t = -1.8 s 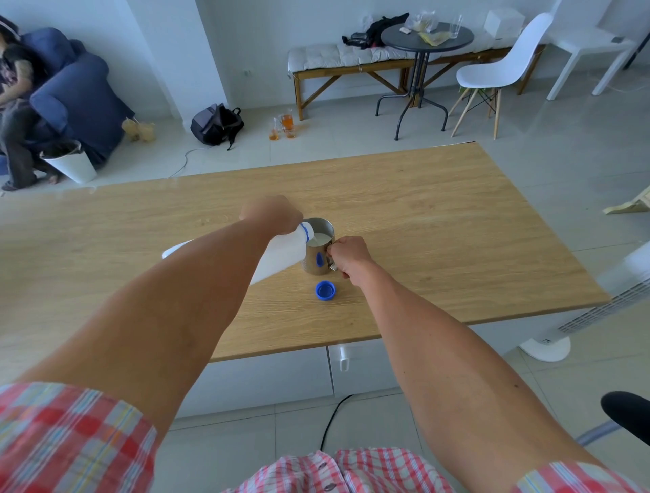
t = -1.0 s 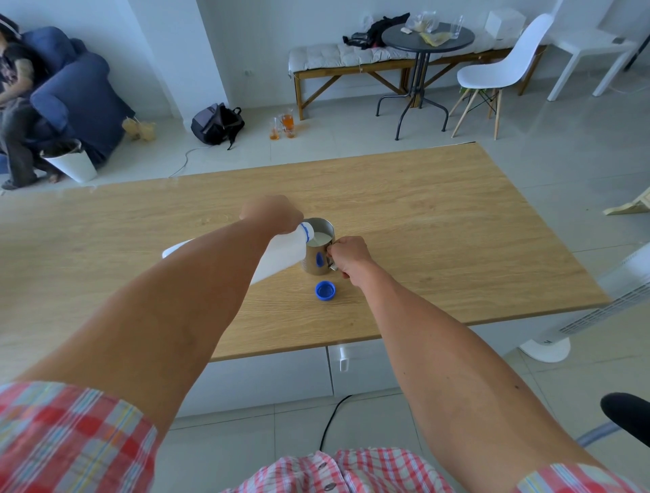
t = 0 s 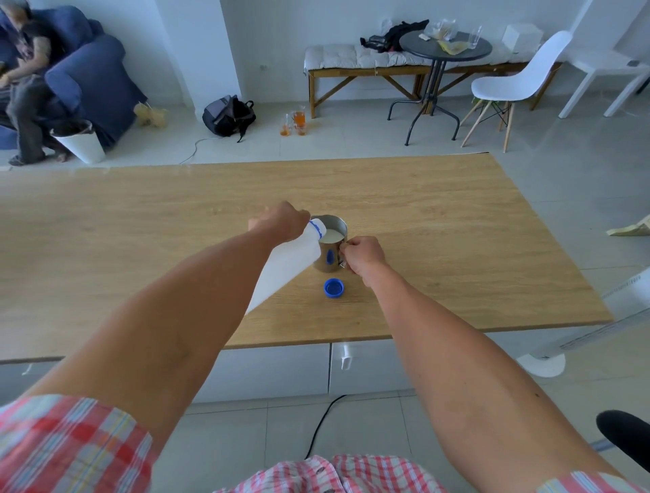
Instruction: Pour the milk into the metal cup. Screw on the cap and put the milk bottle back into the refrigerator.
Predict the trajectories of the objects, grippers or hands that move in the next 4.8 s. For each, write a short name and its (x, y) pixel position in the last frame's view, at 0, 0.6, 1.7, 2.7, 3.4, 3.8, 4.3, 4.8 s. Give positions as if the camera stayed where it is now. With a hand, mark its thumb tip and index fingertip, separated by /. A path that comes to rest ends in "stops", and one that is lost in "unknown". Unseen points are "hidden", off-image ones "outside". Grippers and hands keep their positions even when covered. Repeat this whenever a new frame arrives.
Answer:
white plastic milk bottle: (278, 264) (260, 262) (258, 259) (262, 258) (262, 260) (263, 261) (263, 262) (242, 245)
blue bottle cap: (333, 288) (335, 287) (245, 203) (245, 206) (246, 206) (247, 206) (253, 204) (231, 176)
left hand: (299, 215)/(289, 230) (251, 200)/(240, 221) (225, 229)/(230, 254) (228, 232)/(233, 255) (226, 232)/(231, 256) (226, 233)/(231, 256) (229, 233)/(235, 259) (206, 203)/(207, 236)
right hand: (348, 247)/(344, 257) (325, 289)/(345, 283) (241, 215)/(258, 201) (237, 212)/(256, 202) (230, 209)/(264, 207) (237, 213)/(257, 206) (233, 208)/(261, 204) (290, 236)/(273, 256)

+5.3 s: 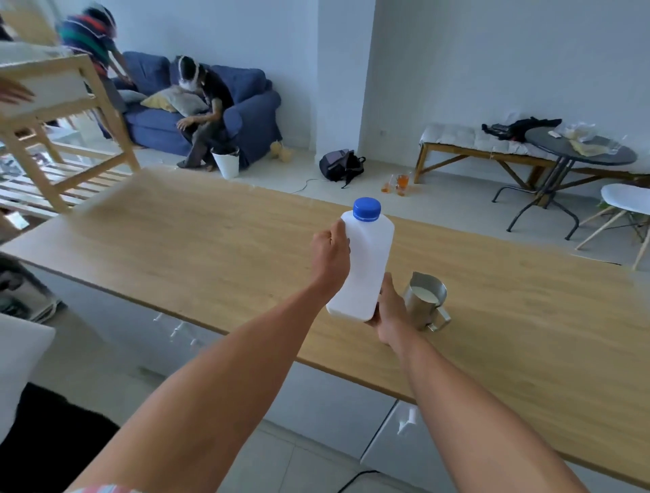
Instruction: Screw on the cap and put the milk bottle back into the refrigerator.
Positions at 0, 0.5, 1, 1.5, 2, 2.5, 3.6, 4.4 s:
white plastic milk bottle: (362, 265) (308, 272) (90, 407) hidden hidden hidden hidden hidden
blue bottle cap: (367, 208) (287, 216) (19, 323) hidden hidden hidden hidden hidden
left hand: (338, 228)/(334, 248) (276, 247)/(293, 270) outside/(33, 434) unknown
right hand: (381, 273)/(360, 284) (328, 279)/(320, 295) (150, 363)/(139, 393) outside unknown

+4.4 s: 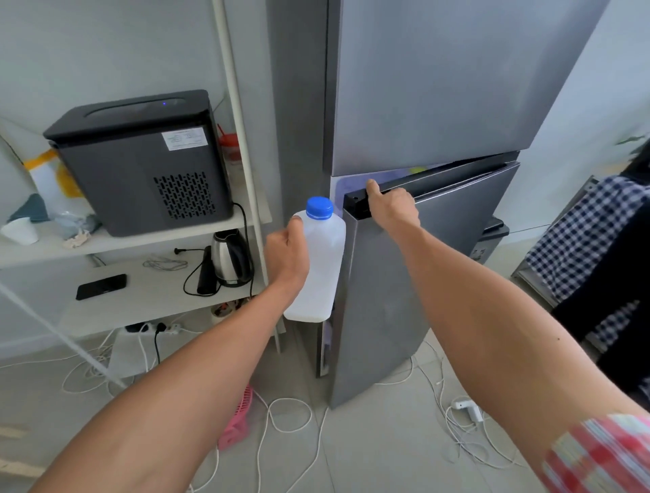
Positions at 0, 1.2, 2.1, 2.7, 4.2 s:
white plastic milk bottle: (317, 265) (440, 319) (477, 346) (449, 334) hidden
blue bottle cap: (319, 207) (410, 280) (484, 311) (467, 302) hidden
grey lower refrigerator door: (406, 285) (513, 313) (532, 303) (486, 311) (428, 271)
left hand: (297, 221)/(292, 250) (395, 291)/(413, 295) (455, 324)/(465, 336) (438, 269)/(447, 286) (391, 214)/(372, 191)
right hand: (371, 181)/(385, 201) (595, 270)/(599, 290) (602, 271)/(607, 292) (557, 259)/(559, 274) (413, 221)/(412, 184)

